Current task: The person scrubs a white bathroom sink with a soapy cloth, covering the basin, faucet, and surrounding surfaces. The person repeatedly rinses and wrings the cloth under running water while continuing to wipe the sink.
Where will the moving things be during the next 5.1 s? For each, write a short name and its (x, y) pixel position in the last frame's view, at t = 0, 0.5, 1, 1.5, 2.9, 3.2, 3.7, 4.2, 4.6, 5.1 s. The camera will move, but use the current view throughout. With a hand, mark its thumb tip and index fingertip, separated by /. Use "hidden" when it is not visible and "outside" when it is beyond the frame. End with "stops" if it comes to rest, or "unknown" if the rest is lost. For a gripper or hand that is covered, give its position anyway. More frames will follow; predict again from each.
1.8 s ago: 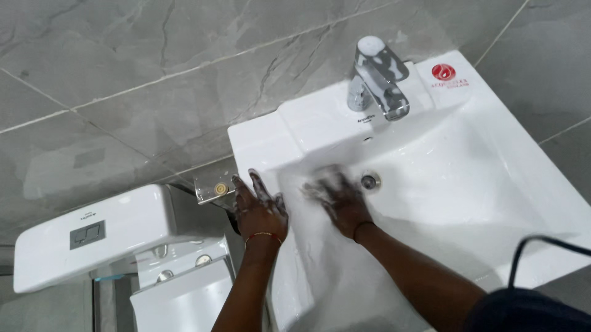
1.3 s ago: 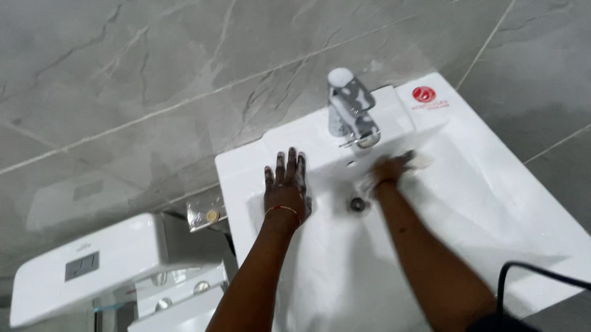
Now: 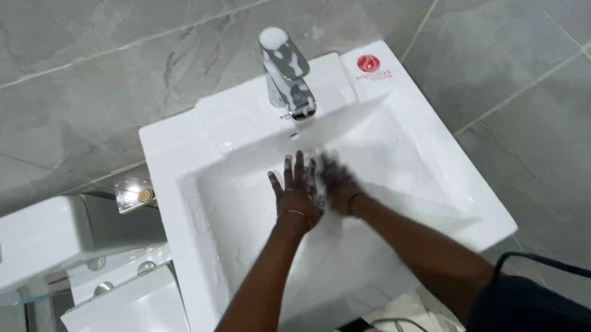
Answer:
soapy white cloth: (325, 166) (320, 192) (204, 217) (259, 217) hidden (385, 80) (365, 62) (411, 110) (409, 103) (390, 77)
left hand: (317, 195)/(307, 162) (221, 213)/(217, 186) (187, 228)/(178, 202) (226, 246)/(225, 215) (333, 143)/(329, 111) (325, 131)/(323, 88) (347, 125)/(332, 75) (341, 121)/(341, 79) (343, 123)/(342, 80) (345, 117)/(341, 73)
right hand: (336, 196)/(325, 170) (320, 225)/(313, 193) (206, 230)/(205, 208) (251, 225)/(256, 205) (374, 186)/(365, 167) (375, 95)/(379, 69) (355, 84)/(361, 66) (393, 123)/(407, 104) (391, 130)/(397, 105) (380, 93)/(395, 67)

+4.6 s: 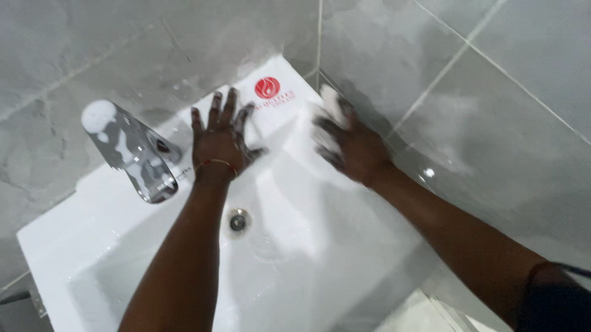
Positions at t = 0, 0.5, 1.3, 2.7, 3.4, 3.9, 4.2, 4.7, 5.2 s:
soapy white cloth: (331, 113) (307, 81) (395, 186) outside (273, 282) (236, 265) (257, 274) outside outside
left hand: (264, 151)/(249, 102) (266, 143)/(246, 93) (378, 214)/(375, 168) outside outside outside outside outside outside
right hand: (319, 149)/(318, 118) (300, 103)/(310, 67) (386, 226)/(388, 188) outside (288, 301)/(276, 286) (260, 298)/(242, 266) (282, 280)/(255, 260) outside outside

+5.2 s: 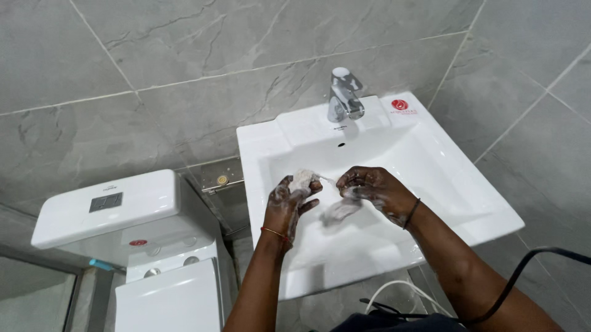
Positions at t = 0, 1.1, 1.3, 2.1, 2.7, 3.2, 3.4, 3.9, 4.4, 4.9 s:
soapy white cloth: (323, 194) (345, 174) (365, 174) (365, 170) (352, 189) (365, 177) (355, 179) (359, 181) (350, 176) (352, 178)
left hand: (307, 191)/(293, 177) (318, 177)/(316, 162) (361, 189)/(354, 168) (348, 168)/(342, 154) (350, 163)/(332, 159) (351, 163)/(346, 155) (359, 168)/(351, 163) (351, 167)/(349, 164) (339, 158)/(341, 160) (350, 176)/(341, 159)
right hand: (347, 195)/(341, 187) (363, 129)/(360, 132) (362, 126)/(355, 127) (370, 123)/(360, 123) (379, 145)/(375, 141) (377, 160)/(371, 157) (364, 166)/(358, 165) (369, 162)/(366, 162) (359, 171)/(363, 166) (363, 166)/(363, 167)

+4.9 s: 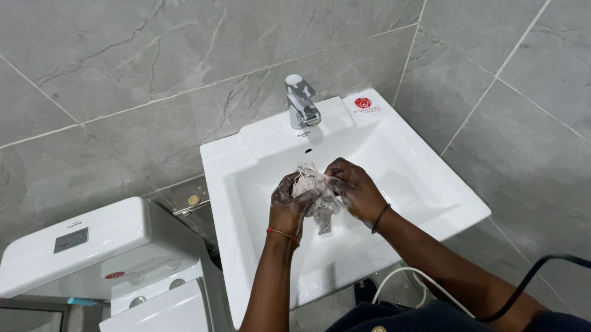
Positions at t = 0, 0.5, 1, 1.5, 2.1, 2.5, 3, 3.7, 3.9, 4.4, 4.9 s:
soapy white cloth: (318, 194) (324, 200) (344, 175) (322, 223) (338, 199) (345, 178) (355, 162) (254, 214) (227, 246) (210, 207) (205, 159)
left hand: (314, 193)/(305, 174) (302, 201)/(300, 194) (296, 223)/(288, 214) (303, 197)/(308, 204) (323, 182)/(319, 187) (306, 190)/(307, 188) (262, 208)/(254, 196) (252, 253)/(218, 243) (253, 275)/(219, 261) (241, 242)/(217, 229) (234, 202)/(208, 183)
right hand: (326, 181)/(328, 181) (336, 166)/(336, 166) (358, 143)/(358, 141) (341, 169)/(335, 165) (331, 195)/(321, 177) (344, 178)/(343, 153) (361, 178)/(348, 161) (253, 230)/(251, 205) (235, 250)/(217, 238) (210, 214)/(202, 195) (214, 165)/(211, 154)

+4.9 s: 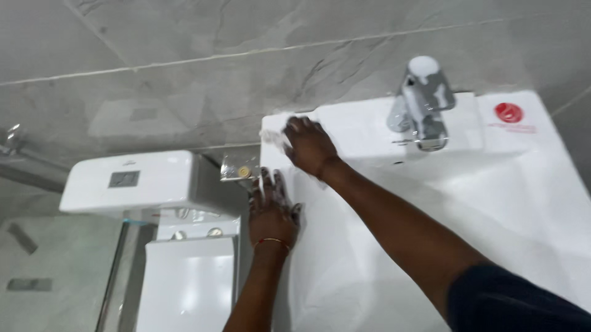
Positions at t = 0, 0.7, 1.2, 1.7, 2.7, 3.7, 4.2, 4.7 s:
soapy white cloth: (279, 137) (376, 157) (415, 122) (440, 151) (456, 170) (441, 131) (435, 123) (511, 158)
left hand: (298, 205)/(275, 173) (367, 174)/(348, 130) (405, 167)/(382, 137) (390, 168)/(383, 129) (314, 183)/(322, 138) (389, 188)/(393, 145) (395, 192)/(388, 147) (430, 186)/(437, 148)
right hand: (288, 148)/(287, 133) (386, 163)/(388, 140) (417, 134)/(425, 112) (428, 160)/(437, 143) (417, 170)/(436, 171) (433, 144)/(442, 118) (442, 130)/(452, 111) (512, 161)/(538, 132)

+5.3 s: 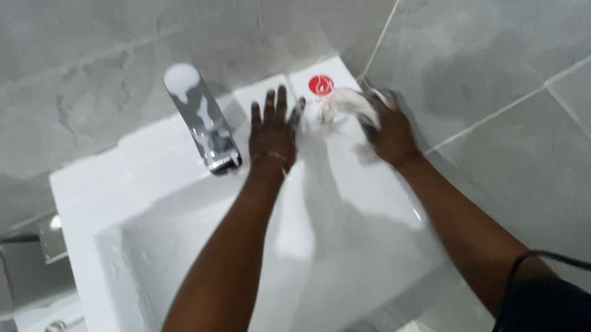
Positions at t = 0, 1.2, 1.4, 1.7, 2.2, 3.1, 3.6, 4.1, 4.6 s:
soapy white cloth: (349, 111) (333, 126) (313, 114) (317, 147) (329, 163) (346, 76) (388, 141) (273, 122) (158, 208)
left hand: (284, 137)/(301, 96) (305, 148)/(305, 103) (304, 147)/(303, 106) (299, 151)/(310, 107) (286, 149)/(304, 108) (338, 155)/(344, 111) (290, 150)/(287, 103) (236, 201)/(222, 164) (152, 249)/(118, 202)
right hand: (362, 120)/(369, 94) (339, 119)/(347, 98) (316, 117)/(327, 99) (304, 181)/(319, 158) (352, 170)/(341, 150) (344, 90)/(345, 69) (380, 148)/(379, 122) (280, 137)/(260, 115) (177, 226)/(150, 206)

